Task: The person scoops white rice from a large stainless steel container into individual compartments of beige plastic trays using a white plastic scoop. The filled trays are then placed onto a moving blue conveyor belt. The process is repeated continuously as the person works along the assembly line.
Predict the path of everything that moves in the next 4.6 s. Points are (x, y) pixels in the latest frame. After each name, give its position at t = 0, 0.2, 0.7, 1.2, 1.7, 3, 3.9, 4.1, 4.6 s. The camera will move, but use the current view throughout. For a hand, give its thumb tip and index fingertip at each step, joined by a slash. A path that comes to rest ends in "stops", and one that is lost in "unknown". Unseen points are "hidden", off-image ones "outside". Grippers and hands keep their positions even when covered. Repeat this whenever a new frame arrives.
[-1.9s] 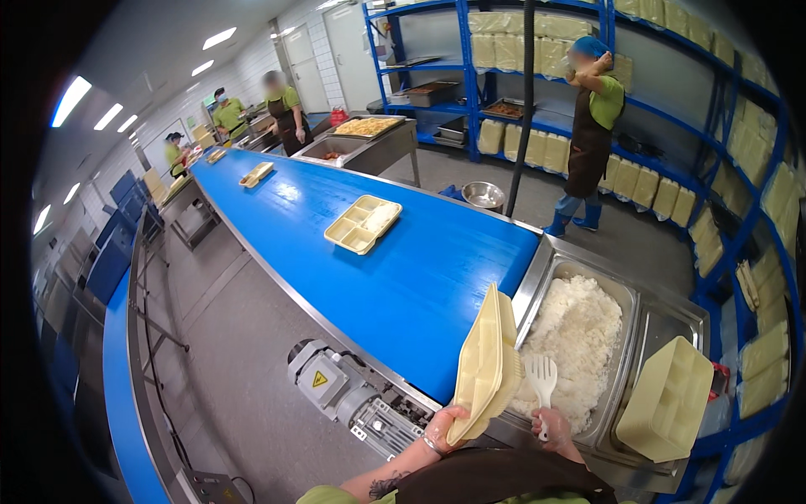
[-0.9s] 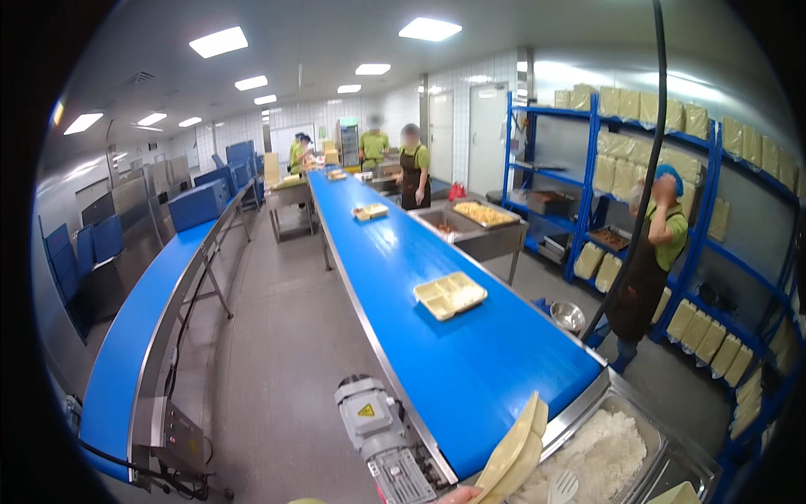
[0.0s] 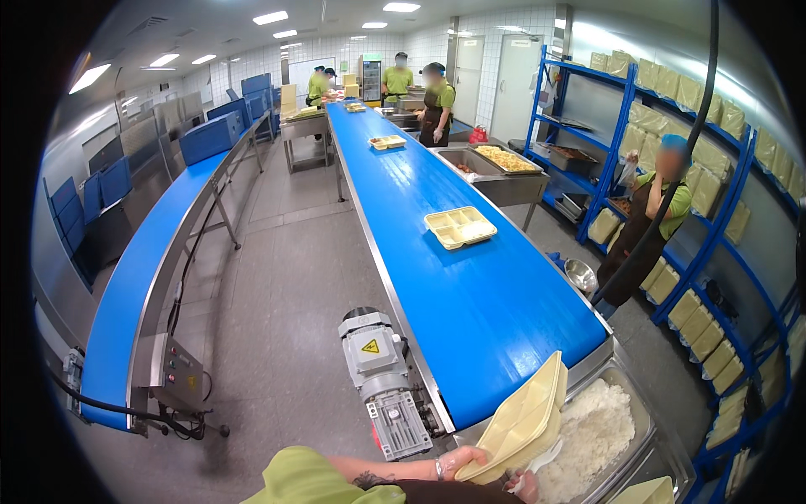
white plastic rice scoop: (542, 462) (542, 462) (537, 457) (530, 468) (533, 464) (561, 472) (571, 459) (580, 448) (582, 449)
beige five-compartment plastic tray: (523, 422) (520, 421) (514, 426) (574, 372) (502, 413) (483, 381) (494, 406) (496, 413) (502, 408)
left hand: (484, 461)/(500, 465) (483, 463)/(500, 466) (477, 461)/(492, 468) (533, 417)/(551, 414) (460, 435)/(463, 432) (429, 405)/(446, 396) (457, 398)/(469, 395) (459, 402)/(472, 400) (460, 391)/(475, 391)
right hand: (525, 455)/(512, 454) (516, 452)/(503, 451) (523, 472)/(521, 470) (521, 475)/(522, 470) (526, 469)/(521, 469) (555, 488)/(553, 483) (567, 458)/(567, 455) (568, 468)/(578, 459) (572, 474)/(582, 460)

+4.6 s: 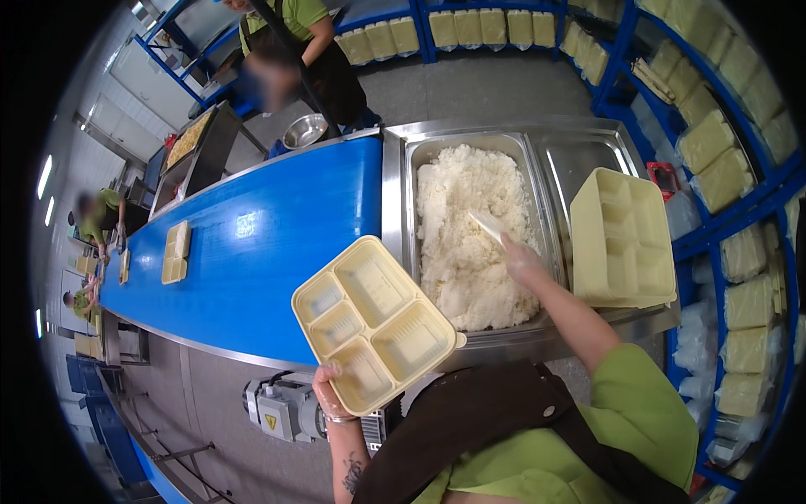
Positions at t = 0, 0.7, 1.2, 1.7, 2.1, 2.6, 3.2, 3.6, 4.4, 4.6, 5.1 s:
white plastic rice scoop: (491, 229) (499, 269) (483, 236) (502, 234) (507, 250) (498, 262) (461, 295) (459, 319) (475, 336) stops
beige five-compartment plastic tray: (374, 324) (373, 326) (383, 322) (454, 259) (458, 272) (450, 285) (416, 314) (424, 325) (441, 331) stops
left hand: (331, 368)/(340, 347) (336, 367)/(346, 345) (349, 362)/(358, 337) (431, 283)/(435, 265) (435, 302)/(429, 270) (427, 319)/(419, 286) (395, 362)/(401, 343) (398, 368)/(401, 371) (406, 377)/(407, 377) (407, 378)/(411, 375) (410, 380)/(412, 341)
right hand: (513, 254)/(505, 234) (512, 281)/(508, 285) (489, 252)/(483, 249) (509, 252)/(509, 232) (516, 269)/(516, 246) (511, 282)/(507, 258) (481, 313)/(474, 292) (473, 335)/(474, 316) (479, 312)/(476, 302) stops

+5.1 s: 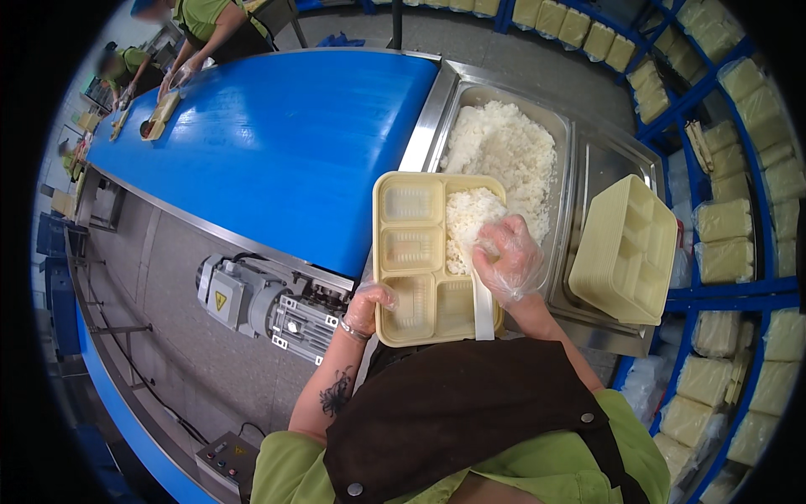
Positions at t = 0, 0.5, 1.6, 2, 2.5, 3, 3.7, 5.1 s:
left hand: (386, 299)/(401, 261) (386, 297)/(401, 258) (380, 293)/(394, 265) (377, 292)/(381, 293) (378, 290)/(385, 289) (378, 290)/(386, 289) (374, 297)/(379, 297) (374, 307)/(377, 310)
right hand: (485, 248)/(488, 234) (486, 244)/(484, 229) (529, 238)/(522, 228) (536, 242)/(522, 230) (542, 242)/(527, 241) (543, 241)/(526, 236) (540, 244)/(528, 245) (539, 258)/(522, 255)

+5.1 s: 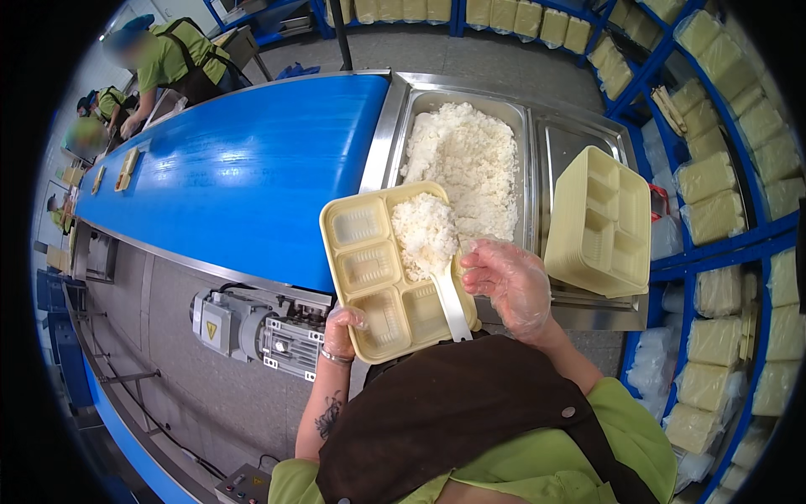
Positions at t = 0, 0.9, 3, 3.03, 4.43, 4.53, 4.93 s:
white plastic rice scoop: (442, 276) (442, 276) (442, 276) (442, 276) (425, 198) (449, 178) (453, 206)
beige five-compartment plastic tray: (397, 271) (407, 265) (411, 213) (412, 213) (395, 227) (396, 228) (377, 232)
left hand: (351, 319)/(354, 322) (356, 304)/(360, 311) (349, 241)/(354, 241) (353, 240)/(358, 241) (369, 249)/(380, 239) (362, 257)/(368, 250) (342, 266)/(342, 265)
right hand: (493, 246)/(476, 246) (518, 248)/(497, 247) (530, 418)/(530, 422) (530, 418)/(531, 422) (458, 243)/(459, 207) (469, 234)/(469, 206) (486, 246)/(477, 230)

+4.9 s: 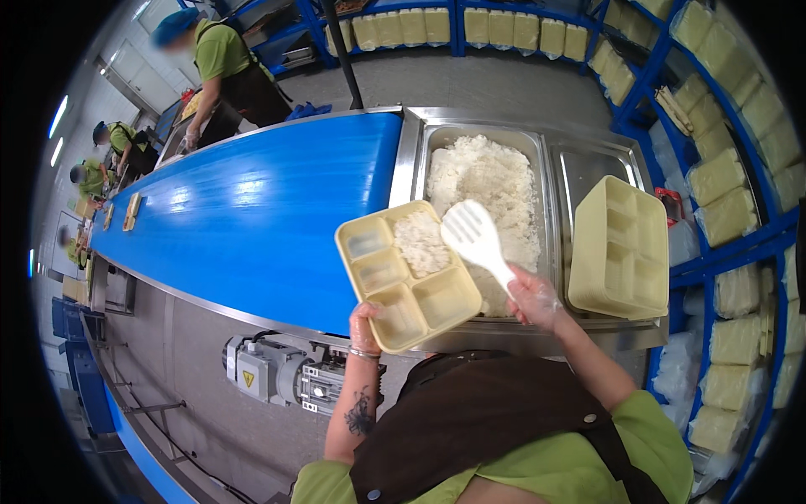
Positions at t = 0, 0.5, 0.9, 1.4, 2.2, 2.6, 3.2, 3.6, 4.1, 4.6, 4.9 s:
white plastic rice scoop: (480, 244) (498, 251) (506, 236) (458, 229) (465, 248) (504, 256) (531, 297) (517, 272) (482, 241) (491, 264) (493, 214)
beige five-compartment plastic tray: (407, 275) (373, 288) (395, 270) (445, 249) (399, 262) (335, 258) (286, 223) (279, 174) (265, 173) stops
left hand: (375, 309)/(375, 309) (344, 332)/(348, 317) (364, 313)/(366, 305) (428, 279)/(418, 243) (378, 296)/(381, 292) (310, 286)/(313, 274) (318, 270)/(309, 261) (308, 235)/(296, 203) (536, 286)/(563, 264) (602, 316)/(603, 310) (603, 304)/(602, 298)
right hand: (514, 283)/(504, 267) (501, 270)/(499, 269) (512, 261)/(505, 260) (485, 271)/(485, 241) (501, 275)/(486, 279) (527, 290)/(517, 287) (538, 310)/(531, 312) (512, 273)/(511, 274) (490, 267)/(509, 252) (496, 284)/(499, 280) (497, 246)/(498, 226)

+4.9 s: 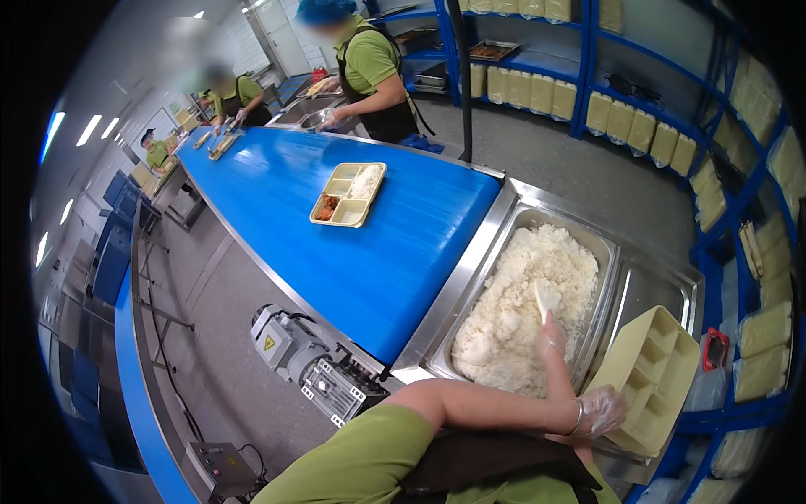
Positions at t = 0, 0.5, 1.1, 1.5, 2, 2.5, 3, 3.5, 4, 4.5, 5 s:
white plastic rice scoop: (547, 302) (552, 375) (532, 333) (546, 330) (552, 303) (518, 324) (544, 311) (546, 346) (535, 378) (516, 339) (550, 308)
beige five-compartment plastic tray: (652, 379) (640, 314) (395, 274) (448, 300) (508, 315) (481, 323) (437, 304) (382, 253) (403, 202) (400, 194) (400, 194)
left hand: (606, 419)/(607, 414) (560, 297)/(577, 284) (357, 302)/(372, 289) (411, 318)/(426, 303) (487, 327)/(497, 298) (437, 329)/(438, 327) (396, 317)/(416, 307) (397, 296)/(390, 279) (414, 250)/(412, 235) (567, 399)/(596, 391) (594, 429)/(597, 422)
right hand: (538, 332)/(546, 315) (553, 389)/(549, 380) (531, 339)/(528, 339) (544, 339)/(539, 331) (546, 339)/(559, 321) (533, 355)/(530, 343) (554, 348)/(546, 353) (554, 373)/(551, 377) (545, 397)/(539, 398) (515, 351)/(512, 357) (545, 341)/(551, 330)

